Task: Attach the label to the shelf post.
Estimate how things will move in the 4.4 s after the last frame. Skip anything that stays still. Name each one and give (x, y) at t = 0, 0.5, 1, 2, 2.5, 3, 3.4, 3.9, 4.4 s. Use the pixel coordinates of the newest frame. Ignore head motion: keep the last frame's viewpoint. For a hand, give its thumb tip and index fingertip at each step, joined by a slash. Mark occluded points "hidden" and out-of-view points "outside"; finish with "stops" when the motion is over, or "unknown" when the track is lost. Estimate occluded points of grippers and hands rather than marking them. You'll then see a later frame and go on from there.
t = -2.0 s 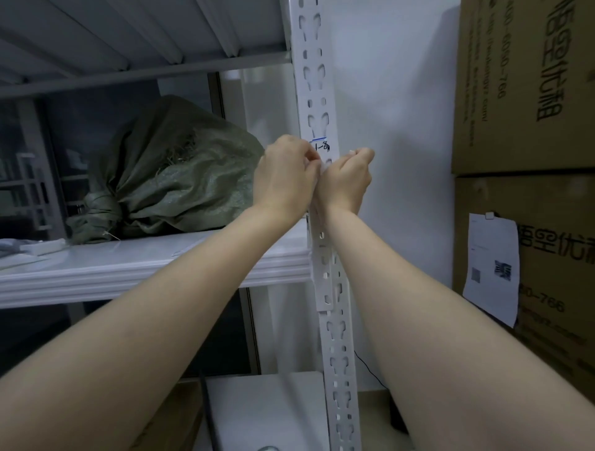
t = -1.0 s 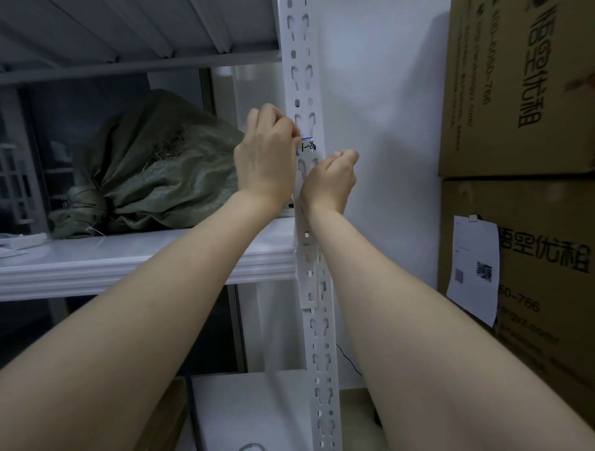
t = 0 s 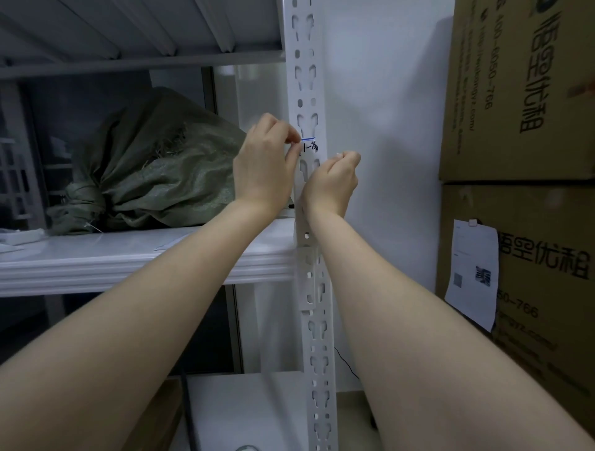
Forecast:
left hand: (297, 141)/(292, 141) (294, 136)/(292, 140) (297, 144)/(291, 141) (300, 149)/(297, 150) (290, 145)/(292, 149) (282, 133)/(291, 145) (304, 138)/(305, 142) (293, 156)/(303, 152) (297, 136)/(295, 132)
right hand: (344, 157)/(336, 162) (344, 157)/(334, 161) (343, 157)/(334, 163) (343, 158)/(334, 165) (345, 160)/(336, 164) (310, 137)/(306, 138) (313, 139)/(303, 147) (303, 149)/(298, 148) (351, 142)/(345, 144)

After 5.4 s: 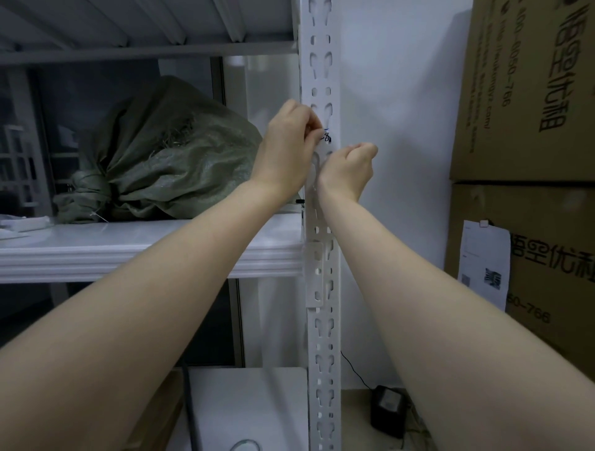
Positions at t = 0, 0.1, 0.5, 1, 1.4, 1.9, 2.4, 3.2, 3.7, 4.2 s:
left hand: (316, 130)/(313, 134) (315, 135)/(313, 139) (323, 134)/(320, 131) (321, 132)/(318, 134) (318, 134)/(296, 126) (321, 132)/(308, 139) (319, 130)/(297, 126) (321, 136)/(306, 147) (323, 127)/(311, 128) (319, 127)/(309, 135)
right hand: (356, 150)/(350, 150) (356, 152)/(350, 151) (355, 151)/(350, 150) (356, 153)/(350, 152) (356, 153)/(351, 151) (357, 151)/(351, 149) (350, 144)/(342, 136) (349, 155)/(344, 151) (351, 158)/(346, 155) (353, 152)/(345, 149)

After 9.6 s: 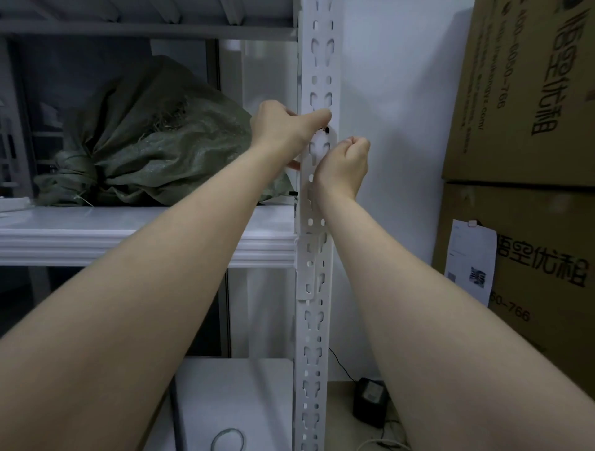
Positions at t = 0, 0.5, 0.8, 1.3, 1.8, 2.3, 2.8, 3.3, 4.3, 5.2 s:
left hand: (323, 118)/(301, 131) (331, 117)/(296, 134) (329, 118)/(308, 132) (335, 111)/(299, 126) (318, 120)/(311, 129) (327, 118)/(305, 127) (322, 116)/(304, 122) (327, 113)/(302, 130) (322, 111)/(301, 130) (312, 117)/(301, 133)

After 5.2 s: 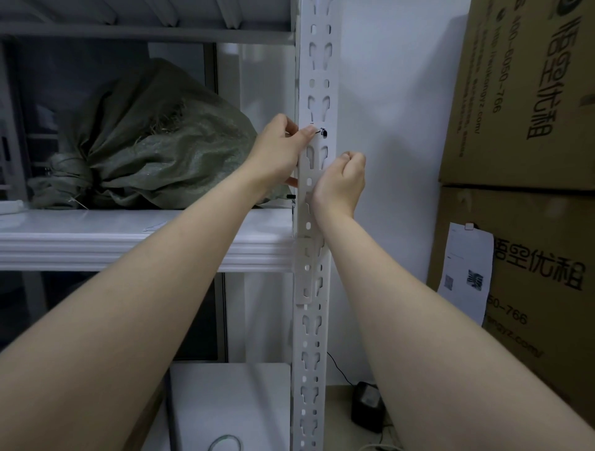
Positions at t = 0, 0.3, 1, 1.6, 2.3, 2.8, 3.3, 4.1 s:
left hand: (310, 121)/(298, 136) (307, 123)/(299, 137) (307, 134)/(298, 138) (285, 133)/(294, 136) (279, 137)/(292, 151) (264, 132)/(270, 137) (279, 127)/(283, 150) (293, 160)/(306, 167)
right hand: (350, 157)/(338, 160) (350, 157)/(337, 161) (350, 163)/(342, 164) (291, 134)/(286, 136) (288, 141)/(284, 136) (270, 138)/(258, 125) (324, 151)/(329, 140) (308, 138)/(315, 136)

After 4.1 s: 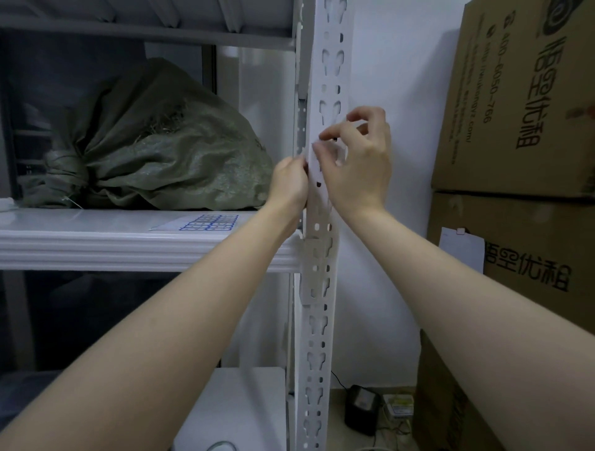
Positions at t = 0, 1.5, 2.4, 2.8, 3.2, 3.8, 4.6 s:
left hand: (302, 162)/(315, 170) (316, 145)/(327, 147) (327, 141)/(329, 144) (324, 150)/(328, 158) (325, 155)/(325, 164) (322, 158)/(325, 166) (323, 159)/(326, 167)
right hand: (319, 141)/(325, 140) (330, 138)/(320, 150) (336, 133)/(334, 137) (334, 127)/(337, 131) (330, 135)/(332, 136) (327, 132)/(329, 140) (332, 140)/(337, 144)

